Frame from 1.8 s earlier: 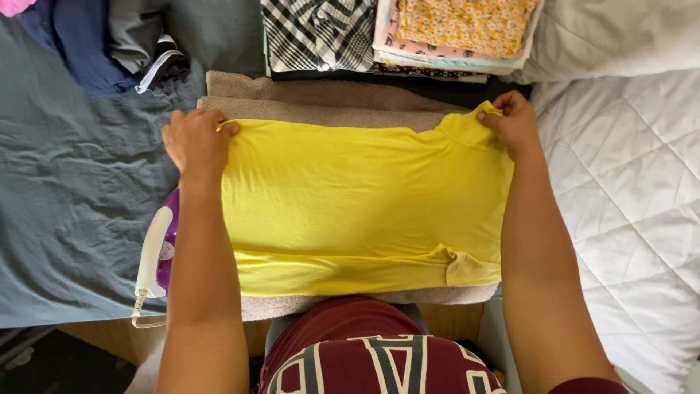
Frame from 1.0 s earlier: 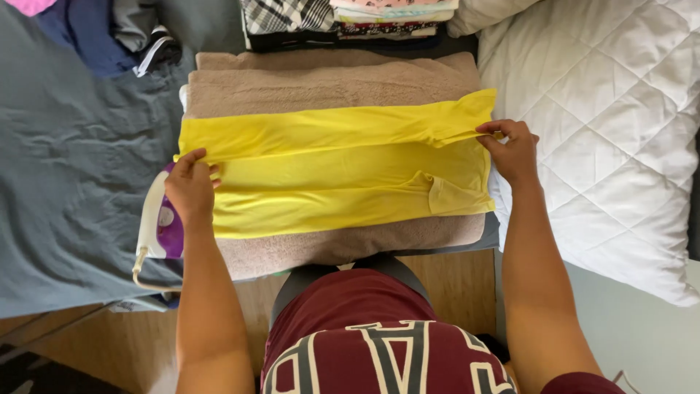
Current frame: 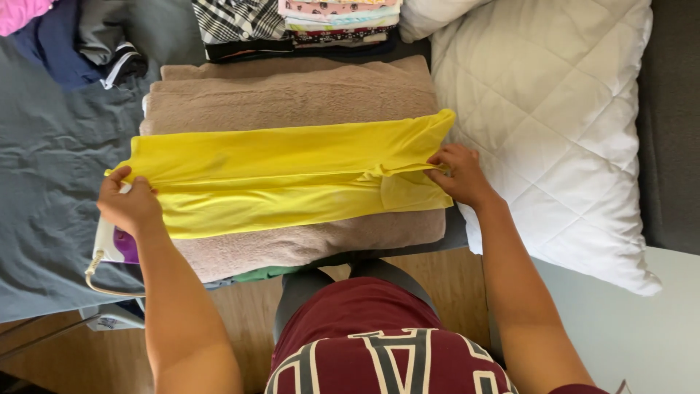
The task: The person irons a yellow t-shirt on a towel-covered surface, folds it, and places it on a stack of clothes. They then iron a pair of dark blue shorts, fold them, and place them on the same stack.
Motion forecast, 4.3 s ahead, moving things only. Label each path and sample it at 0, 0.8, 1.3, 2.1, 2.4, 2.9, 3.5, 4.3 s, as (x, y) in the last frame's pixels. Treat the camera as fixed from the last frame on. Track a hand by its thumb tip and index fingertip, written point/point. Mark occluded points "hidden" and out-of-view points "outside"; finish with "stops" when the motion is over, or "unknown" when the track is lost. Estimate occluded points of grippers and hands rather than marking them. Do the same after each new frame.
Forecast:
yellow t-shirt: (293, 175) (278, 179) (287, 178) (300, 183) (306, 167) (327, 159) stops
purple and white iron: (116, 239) (116, 239) (116, 239) (116, 239) (116, 239) (148, 194) (73, 123) (224, 127)
left hand: (138, 183)/(131, 170) (365, 130)/(358, 114) (361, 130)/(356, 123) (204, 161)/(187, 155) (165, 149)/(150, 143) (166, 199)/(135, 181) (105, 128)/(50, 124) (239, 121)/(228, 98)
right hand: (428, 174)/(431, 168) (437, 114)/(441, 122) (449, 109)/(450, 125) (365, 155)/(369, 126) (337, 163)/(342, 131) (224, 185)/(214, 165) (203, 195)/(191, 170) (318, 186)/(320, 156)

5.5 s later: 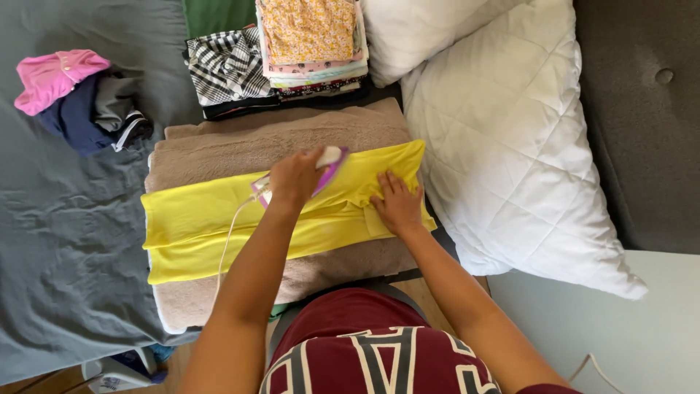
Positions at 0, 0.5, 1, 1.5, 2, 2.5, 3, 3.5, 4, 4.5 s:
yellow t-shirt: (306, 213) (306, 213) (306, 213) (306, 213) (306, 213) (301, 194) (306, 195) (349, 185) (350, 191) (351, 194)
purple and white iron: (306, 175) (336, 166) (281, 176) (164, 233) (141, 253) (143, 261) stops
left hand: (324, 171)/(322, 149) (363, 166)/(366, 147) (291, 171)/(277, 149) (168, 217)/(146, 210) (148, 235)/(128, 233) (197, 212)/(192, 224) (208, 222)/(196, 230) (338, 221)/(326, 192) (283, 224)/(275, 211) (265, 192)/(251, 181)
right hand: (371, 196)/(380, 173) (363, 207)/(372, 184) (350, 207)/(362, 180) (311, 214)/(313, 183) (271, 233)/(267, 203) (269, 233)/(267, 205) (286, 196)/(283, 181) (350, 177)/(344, 167) (353, 204)/(355, 171) (352, 208)/(348, 172)

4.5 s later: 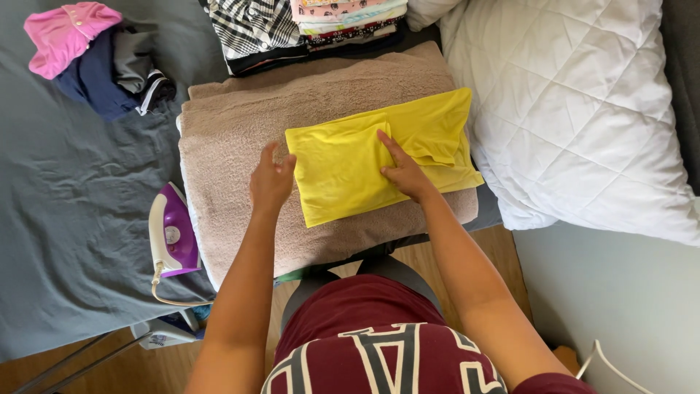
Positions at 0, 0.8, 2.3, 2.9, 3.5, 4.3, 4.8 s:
yellow t-shirt: (381, 156) (392, 148) (330, 148) stops
purple and white iron: (172, 232) (172, 232) (172, 232) (182, 207) (245, 146) (246, 183) (233, 172)
left hand: (290, 156)/(275, 144) (309, 132)/(303, 128) (292, 117)/(284, 102) (192, 208)/(170, 187) (281, 147)/(281, 123) (279, 175)/(273, 146) (265, 157)/(254, 127)
right hand: (381, 172)/(377, 132) (313, 209)/(317, 180) (319, 186)/(336, 169) (292, 195)/(289, 165) (319, 180)/(327, 150) (319, 174)/(318, 148) (323, 172)/(322, 147)

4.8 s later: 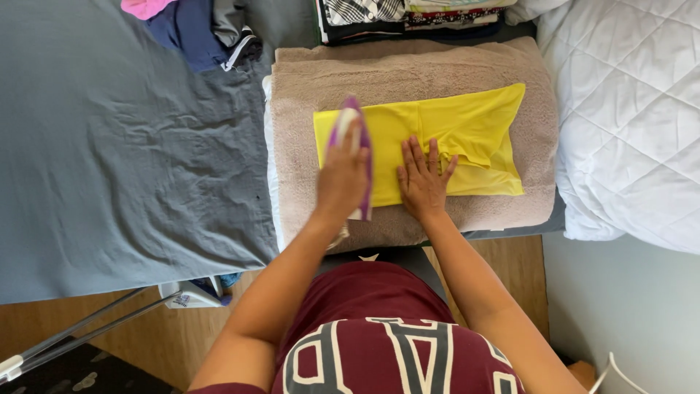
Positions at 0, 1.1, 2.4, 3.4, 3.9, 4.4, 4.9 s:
yellow t-shirt: (416, 148) (416, 148) (425, 156) (414, 156) (409, 156) (428, 143) (464, 145)
purple and white iron: (349, 156) (303, 190) (343, 175) (323, 184) (311, 183) (284, 186) (303, 177)
left hand: (368, 145)/(360, 113) (298, 178)/(287, 153) (363, 175)/(363, 146) (338, 180)/(334, 152) (317, 177)/(313, 152) (288, 173)/(295, 161) (312, 170)/(320, 160)
right hand: (400, 167)/(403, 142) (342, 177)/(336, 154) (486, 165)/(497, 173) (429, 150)/(436, 129) (388, 148)/(401, 121) (336, 163)/(325, 141) (431, 157)/(416, 114)

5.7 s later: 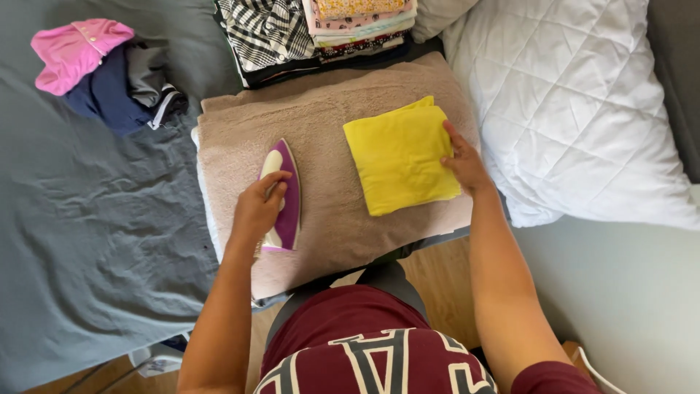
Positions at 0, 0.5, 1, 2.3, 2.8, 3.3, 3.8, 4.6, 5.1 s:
yellow t-shirt: (401, 156) (372, 162) (327, 109) (323, 169) (321, 177) (299, 156) (331, 146) stops
purple and white iron: (280, 195) (236, 207) (236, 207) (236, 207) (236, 207) (236, 207) (252, 183) (300, 159) (322, 145)
left hand: (286, 189)/(293, 179) (347, 181)/(325, 179) (329, 139)/(339, 139) (308, 225)/(310, 226) (309, 210)/(307, 214) (267, 189)/(253, 165) (245, 193)/(206, 179) (305, 156)/(290, 140) (332, 143)/(318, 123)
right hand: (441, 162)/(449, 122) (421, 151)/(420, 122) (394, 57)/(349, 88) (380, 175)/(396, 173) (357, 163)/(367, 154) (355, 133)/(353, 108) (381, 153)/(390, 136) (377, 158)/(386, 152) (376, 153)/(385, 152)

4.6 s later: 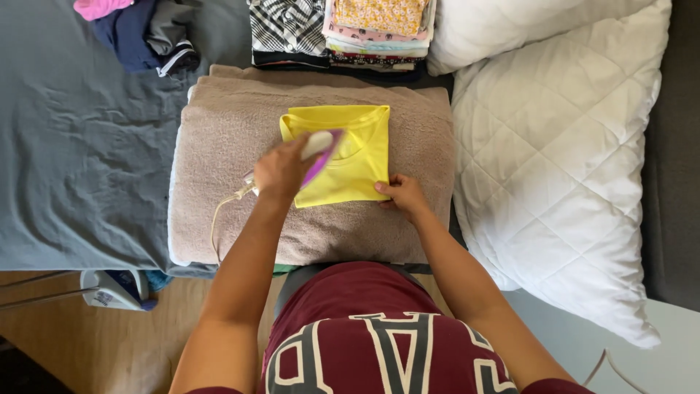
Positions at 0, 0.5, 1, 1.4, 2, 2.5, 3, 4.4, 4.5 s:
purple and white iron: (301, 162) (327, 156) (310, 158) (291, 163) (296, 203) (290, 189) (289, 186) (238, 169) (229, 172)
left hand: (316, 157)/(308, 137) (347, 154)/(340, 132) (326, 151)/(311, 131) (289, 154)/(275, 131) (301, 194)/(302, 173) (298, 205)/(306, 174) (295, 185)/(294, 159) (246, 145)/(216, 130) (269, 147)/(251, 127)
right hand: (377, 185)/(385, 183) (378, 180)/(384, 183) (355, 178)/(360, 157) (344, 189)/(346, 160) (336, 208)/(330, 178) (362, 213)/(367, 178) (362, 213)/(367, 177) (379, 169)/(395, 151) (371, 167)/(388, 151)

